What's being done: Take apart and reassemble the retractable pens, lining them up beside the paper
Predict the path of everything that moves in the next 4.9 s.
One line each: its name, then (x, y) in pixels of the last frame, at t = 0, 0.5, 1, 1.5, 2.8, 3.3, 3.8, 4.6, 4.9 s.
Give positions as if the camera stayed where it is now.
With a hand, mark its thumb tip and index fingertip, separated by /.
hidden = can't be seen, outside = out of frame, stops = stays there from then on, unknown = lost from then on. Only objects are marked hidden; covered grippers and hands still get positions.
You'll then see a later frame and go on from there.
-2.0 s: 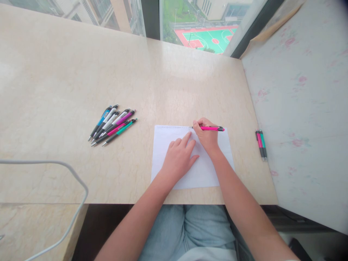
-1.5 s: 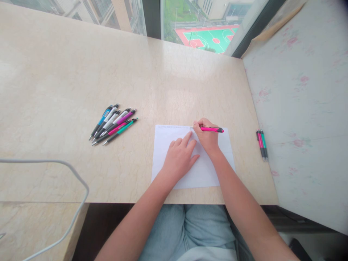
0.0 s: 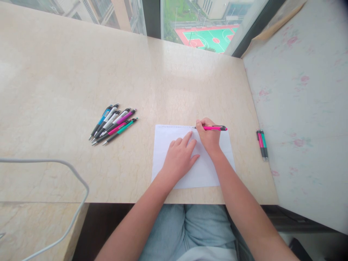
pink retractable pen: (212, 128) (216, 127) (221, 126) (216, 130) (235, 145) (257, 143) stops
left hand: (196, 156)/(195, 145) (196, 156)/(195, 144) (196, 156)/(195, 143) (197, 152)/(200, 143) (200, 157)/(204, 155) (200, 158)/(203, 156) (200, 160)/(204, 158) (118, 140)/(116, 132) (126, 138)/(126, 132)
right hand: (198, 121)/(200, 130) (202, 119)/(203, 128) (207, 118)/(207, 120) (217, 119)/(212, 113) (236, 148)/(236, 141) (253, 152)/(251, 145) (213, 151)/(209, 154) (211, 152)/(206, 156) (211, 152)/(206, 156)

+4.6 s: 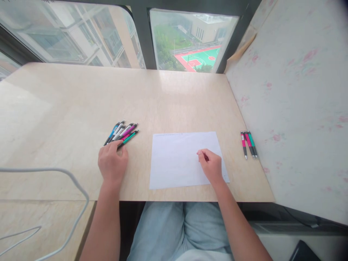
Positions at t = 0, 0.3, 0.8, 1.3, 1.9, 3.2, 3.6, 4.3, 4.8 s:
green retractable pen barrel: (129, 138) (133, 140) (154, 143) (171, 153) (173, 152) (174, 154) (174, 155) (169, 153) (170, 154)
left hand: (124, 148)/(123, 142) (130, 147)/(130, 142) (161, 152)/(160, 150) (181, 159)/(177, 153) (177, 154)/(174, 151) (178, 156)/(177, 153) (178, 156)/(177, 155) (173, 152)/(172, 153) (174, 154)/(173, 154)
right hand: (200, 153)/(197, 157) (200, 153)/(198, 158) (199, 153)/(197, 158) (203, 153)/(198, 156) (195, 150)/(196, 161) (199, 151)/(197, 159) (199, 149)/(199, 161) (194, 152)/(193, 162) (194, 152)/(194, 164)

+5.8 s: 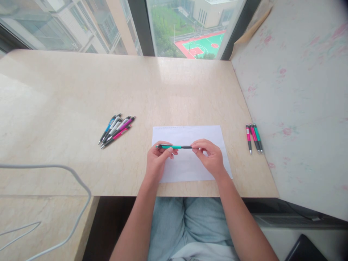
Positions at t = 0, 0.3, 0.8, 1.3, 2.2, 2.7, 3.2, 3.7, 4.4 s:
green retractable pen barrel: (170, 147) (169, 147) (167, 146) (161, 146) (156, 144) (159, 144) stops
black pen grip with tip: hidden (189, 149) (194, 146) (190, 143) (201, 137) (200, 136) (204, 135) stops
thin ink refill: hidden hidden (183, 146) (178, 144) (176, 141) (179, 142) stops
left hand: (174, 149)/(171, 147) (174, 149)/(171, 147) (172, 148)/(170, 147) (161, 148)/(160, 146) (156, 147)/(157, 144) (160, 147)/(159, 145) stops
right hand: (195, 150)/(193, 149) (196, 147)/(192, 154) (200, 147)/(198, 147) (197, 141)/(196, 141) (205, 140)/(206, 139) (203, 140)/(206, 141) (206, 138)/(208, 140) stops

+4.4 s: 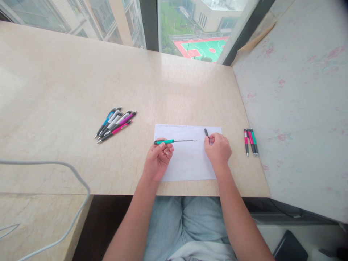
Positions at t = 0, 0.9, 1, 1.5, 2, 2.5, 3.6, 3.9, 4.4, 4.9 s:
green retractable pen barrel: (164, 141) (168, 144) (169, 144) (169, 145) (164, 148) (165, 149) (166, 148) (166, 148) (161, 146) (163, 147)
thin ink refill: (185, 141) (189, 144) (189, 145) (189, 147) (186, 149) (188, 149) (190, 150) (191, 152) (203, 140) (202, 134)
left hand: (165, 145)/(164, 142) (172, 146)/(170, 144) (172, 146)/(171, 144) (174, 148)/(173, 143) (177, 148)/(179, 147) (179, 148)/(180, 148) (180, 148)/(182, 148) (179, 147)/(181, 148) (172, 143)/(174, 144) (176, 146)/(178, 145)
right hand: (209, 138)/(210, 140) (199, 145)/(197, 143) (197, 146)/(196, 146) (196, 149)/(195, 150) (194, 151)/(190, 149) (197, 151)/(194, 153) (198, 153)/(193, 147) (200, 155)/(197, 156) (208, 150)/(207, 155) (196, 151)/(195, 155)

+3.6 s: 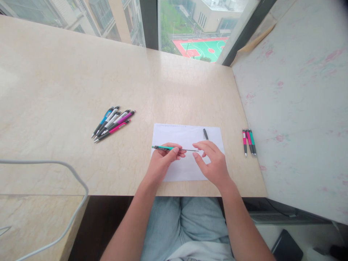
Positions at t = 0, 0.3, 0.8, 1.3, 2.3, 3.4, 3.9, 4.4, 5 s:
green retractable pen barrel: (165, 148) (165, 148) (160, 146) (162, 147) (170, 142) (168, 143) (166, 143) (169, 143) (176, 146)
thin ink refill: (190, 150) (191, 152) (202, 140) (202, 135) stops
small white pen part: hidden hidden hidden hidden hidden (180, 145) (200, 136) stops
left hand: (179, 148)/(181, 148) (179, 147)/(180, 148) (172, 143)/(173, 144) (175, 146)/(177, 145) (177, 147)/(175, 143) (174, 146)/(172, 142) (173, 146)/(171, 142) (173, 146)/(174, 145) (178, 150)/(179, 147)
right hand: (197, 153)/(193, 147) (199, 155)/(196, 156) (208, 150)/(206, 155) (195, 151)/(194, 155) (182, 147)/(181, 147) (181, 147)/(181, 146) (203, 138)/(201, 137) (200, 148)/(195, 145) (185, 154)/(181, 149)

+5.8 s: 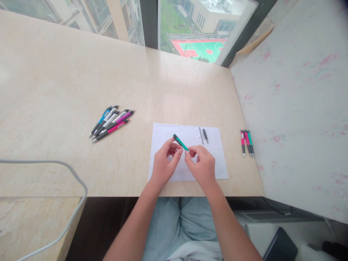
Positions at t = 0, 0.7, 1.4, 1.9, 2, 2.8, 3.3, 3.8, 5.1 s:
green retractable pen barrel: (181, 143) (197, 134) stops
left hand: (181, 151)/(178, 139) (180, 151)/(178, 140) (180, 151)/(179, 142) (187, 163)/(187, 166) (187, 164)/(187, 167) (185, 162)/(185, 164) (183, 162)/(184, 160) stops
right hand: (190, 153)/(188, 154) (198, 142)/(199, 144) (201, 145)/(200, 146) (195, 165)/(193, 171) (194, 164)/(193, 171) (206, 156)/(205, 160) stops

